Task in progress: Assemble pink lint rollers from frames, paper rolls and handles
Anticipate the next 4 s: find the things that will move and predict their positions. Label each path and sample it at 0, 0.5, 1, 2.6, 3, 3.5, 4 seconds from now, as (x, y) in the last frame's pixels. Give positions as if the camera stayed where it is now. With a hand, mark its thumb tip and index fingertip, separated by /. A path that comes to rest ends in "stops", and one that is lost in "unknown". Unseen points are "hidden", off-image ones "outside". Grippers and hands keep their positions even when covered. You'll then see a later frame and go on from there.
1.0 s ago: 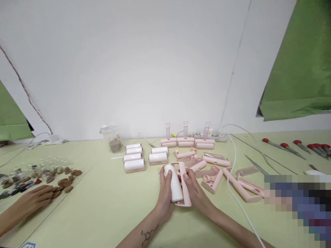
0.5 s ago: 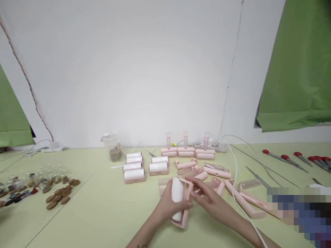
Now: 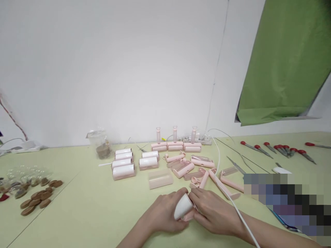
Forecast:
pink lint roller frame: (190, 211) (192, 205) (186, 195) (162, 187) stops
white paper roll: (183, 207) (182, 208) (176, 194) (161, 195) stops
translucent pink roller cover: (160, 180) (160, 180) (160, 180) (159, 200) stops
pink roller handle: (175, 158) (175, 158) (175, 158) (169, 156) (174, 159) (170, 158) (163, 173)
left hand: (187, 224)/(190, 196) (185, 222)/(192, 200) (183, 211)/(171, 172) (152, 205)/(154, 184) stops
right hand: (194, 211)/(191, 209) (199, 214)/(196, 207) (187, 194)/(181, 185) (163, 147)/(163, 146) (173, 158)/(172, 156) (164, 157)/(165, 156) (162, 167)/(163, 166)

